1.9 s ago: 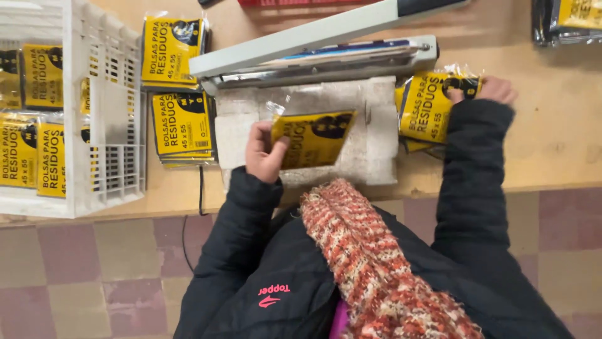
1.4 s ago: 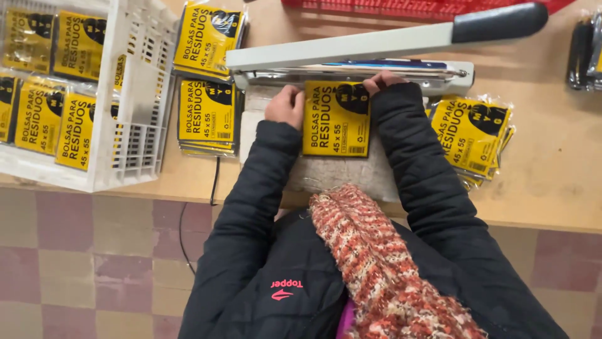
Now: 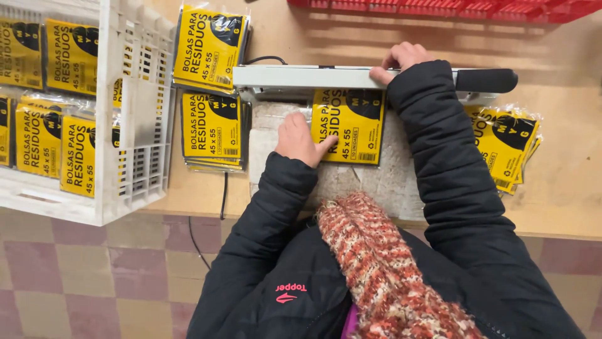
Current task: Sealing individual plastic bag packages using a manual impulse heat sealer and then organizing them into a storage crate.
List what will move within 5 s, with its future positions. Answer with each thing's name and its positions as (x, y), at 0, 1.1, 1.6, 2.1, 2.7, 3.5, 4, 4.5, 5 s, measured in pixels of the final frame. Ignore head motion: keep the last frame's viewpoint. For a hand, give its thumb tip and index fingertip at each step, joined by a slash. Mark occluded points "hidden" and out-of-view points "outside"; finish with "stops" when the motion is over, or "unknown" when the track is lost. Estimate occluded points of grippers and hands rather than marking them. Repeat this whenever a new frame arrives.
grey heat sealer lever with black grip: (374, 78) (391, 62) (364, 57) stops
yellow trash bag packet: (347, 125) (350, 119) (378, 158) (354, 103) hidden hidden hidden hidden hidden
stack of yellow trash bag packets: (503, 153) (503, 153) (503, 153) (360, 123) (389, 133) (421, 190) (498, 177) outside outside
left hand: (333, 138)/(304, 121) (319, 106)/(315, 104) (346, 172)/(342, 165) (333, 134)/(345, 142) (381, 160)/(370, 133) (400, 207)/(399, 170) (482, 187)/(482, 156) outside outside/(499, 2)
right hand: (373, 74)/(389, 69) (409, 60)/(417, 59) (397, 148)/(394, 130) (363, 93)/(363, 53) (398, 142)/(393, 121) (437, 174)/(441, 169) (517, 208)/(530, 158) outside outside

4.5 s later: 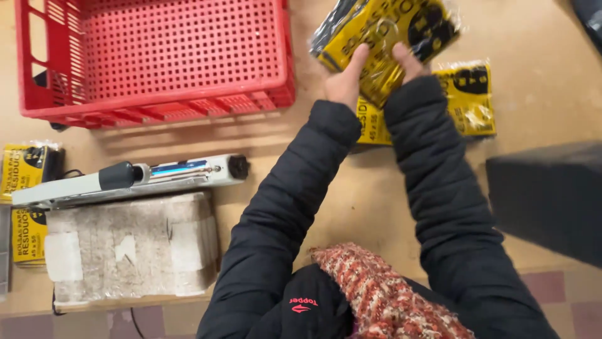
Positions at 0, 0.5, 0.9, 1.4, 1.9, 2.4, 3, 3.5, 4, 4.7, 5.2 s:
grey heat sealer lever with black grip: (80, 186) (80, 186) (80, 186) (80, 186) (80, 186) (80, 186) (80, 186) (80, 186) (169, 146) (189, 137) (194, 136)
stack of yellow trash bag packets: (386, 42) (383, 33) (413, 8) hidden hidden hidden hidden hidden hidden hidden hidden
yellow trash bag packet: (17, 164) (17, 164) (17, 164) (17, 164) (44, 138) outside (180, 202) (192, 178) (203, 175) (219, 171) (219, 171)
yellow trash bag packet: (28, 235) (28, 235) (28, 235) (28, 235) (28, 235) (28, 235) (28, 235) (28, 235) (28, 235) (28, 235) (19, 191)
left hand: (362, 50)/(356, 37) (351, 55)/(341, 60) (283, 172)/(293, 152) (96, 124)/(89, 123) (149, 137)/(130, 129) (96, 151)/(86, 152) (190, 183)/(191, 181) (197, 158)/(190, 156) (196, 157)/(188, 158) (136, 190)/(120, 192) (111, 191)/(109, 192)
right hand: (399, 46)/(393, 30) (391, 35)/(403, 23) (428, 17)/(428, 11) unknown

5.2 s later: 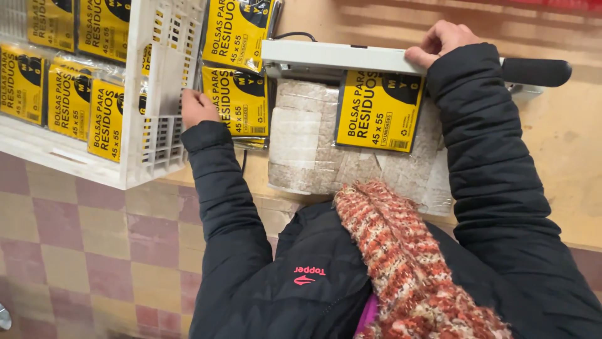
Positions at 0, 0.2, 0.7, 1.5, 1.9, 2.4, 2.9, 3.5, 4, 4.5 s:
grey heat sealer lever with black grip: (414, 62) (413, 62) (418, 60) (435, 37) (435, 37) (435, 37) (420, 53) (413, 57) stops
yellow trash bag packet: (379, 110) (379, 110) (379, 110) (506, 136) (544, 165) stops
yellow trash bag packet: (235, 102) (237, 106) (219, 143) (355, 155) (379, 141) (375, 107) stops
left hand: (202, 95)/(199, 95) (214, 89)/(201, 90) (195, 112)/(184, 102) (314, 124)/(314, 116) (333, 109)/(337, 104) (342, 68)/(334, 69) (345, 70)/(337, 69) (228, 82)/(205, 79) (206, 82)/(202, 84) (217, 84)/(208, 84)
right hand: (409, 55)/(431, 48) (408, 54)/(429, 47) (431, 39)/(443, 35) (519, 138)/(533, 120) (441, 108)/(437, 89) (414, 66)/(423, 71) (403, 44)/(429, 33) (408, 52)/(429, 46) (402, 51)/(423, 46) (405, 44)/(427, 38)

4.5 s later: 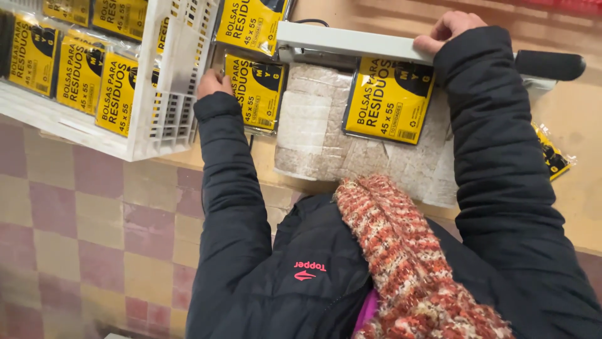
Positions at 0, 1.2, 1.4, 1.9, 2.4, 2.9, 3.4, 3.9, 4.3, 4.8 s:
grey heat sealer lever with black grip: (427, 49) (464, 63) (464, 63) (464, 63) (422, 52) (423, 48) (427, 44) (435, 52) (461, 60) (458, 54)
yellow trash bag packet: (390, 100) (511, 150) (542, 153) stops
yellow trash bag packet: (252, 92) (299, 117) (370, 132) (387, 103) (390, 102) (393, 98) (393, 98) (393, 98) (393, 98) (411, 85)
yellow trash bag packet: hidden (256, 95) (256, 95) (256, 95) (256, 95) (256, 95) (254, 87) (259, 96) (262, 227) (425, 203)
left hand: (228, 76)/(219, 76) (243, 108)/(234, 93) (317, 108)/(313, 96) (352, 73)/(344, 67) (358, 72)/(353, 69) (249, 76)/(229, 72) (223, 79)/(219, 78) (219, 79)/(218, 77) (180, 136)/(180, 132) (244, 152)/(243, 148)
right hand: (417, 43)/(438, 39) (522, 155)/(551, 147) (464, 127)/(487, 106) (424, 66)/(436, 70) (423, 45)/(442, 42) (437, 51)/(454, 49) (430, 49)/(446, 48) (431, 43)/(446, 40) (441, 48)/(446, 44) (437, 85)/(459, 64)

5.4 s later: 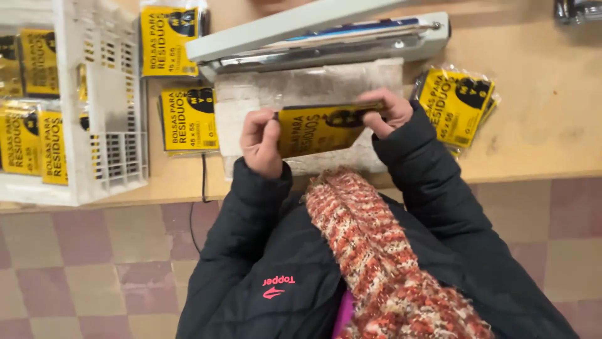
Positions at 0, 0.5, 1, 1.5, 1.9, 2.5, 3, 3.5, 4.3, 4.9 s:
grey heat sealer lever with black grip: (315, 17) (315, 17) (315, 17) (322, 35) (325, 27) (320, 21) (329, 27) (334, 4) stops
yellow trash bag packet: (325, 129) (316, 128) (315, 91) (318, 90) (318, 85) (318, 85) (318, 85) (324, 82) (475, 97) (475, 97)
yellow trash bag packet: (190, 119) (190, 119) (190, 119) (190, 119) (190, 119) (193, 112) (197, 113) (183, 122) (319, 117) (313, 89)
left hand: (273, 126)/(273, 121) (275, 111)/(276, 109) (280, 71)/(277, 69) (280, 69)/(275, 72) (198, 111)/(172, 107) (180, 111)/(168, 115) (184, 110)/(167, 114) (161, 117)/(156, 118) (279, 124)/(277, 122) (280, 68)/(276, 69)
right hand: (375, 133)/(365, 101) (360, 87)/(358, 89) (332, 45)/(345, 45) (336, 33)/(351, 26) (342, 32)/(358, 27) (335, 30)/(351, 24) (342, 26)/(355, 19) (344, 77)/(363, 62) (396, 105)/(402, 71) (347, 45)/(356, 44)

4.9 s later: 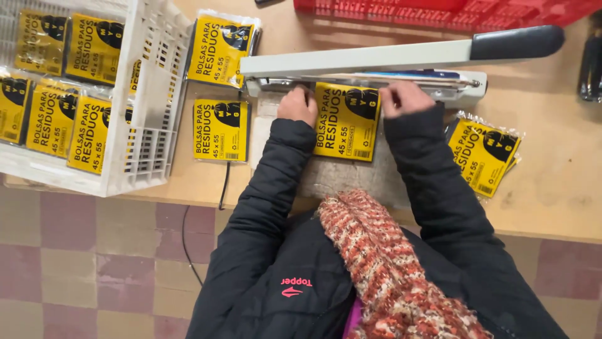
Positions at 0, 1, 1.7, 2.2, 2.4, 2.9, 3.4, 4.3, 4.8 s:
grey heat sealer lever with black grip: (399, 56) (371, 71) (375, 75) (390, 88) (408, 65) (408, 65) (408, 65) (408, 65) (380, 79)
yellow trash bag packet: (346, 121) (351, 123) (351, 123) (351, 123) (351, 123) (421, 128) (490, 153) stops
yellow trash bag packet: (221, 130) (221, 130) (219, 132) (222, 154) (220, 147) (294, 143) (352, 150) (351, 122) (354, 127)
left hand: (311, 94)/(307, 94) (221, 131)/(195, 128) (202, 128)/(195, 118) (199, 142)/(193, 135) (191, 146)/(186, 144) (243, 145)/(241, 141) (316, 131)/(318, 131) (321, 96)/(314, 93) (320, 100)/(315, 101)
right hand: (384, 86)/(392, 86) (386, 77)/(397, 76) (380, 76)/(394, 73) (399, 63)/(403, 58) (400, 80)/(405, 76) (443, 124)/(453, 116) (391, 126)/(389, 115) (387, 85)/(394, 89) (378, 59)/(398, 55)

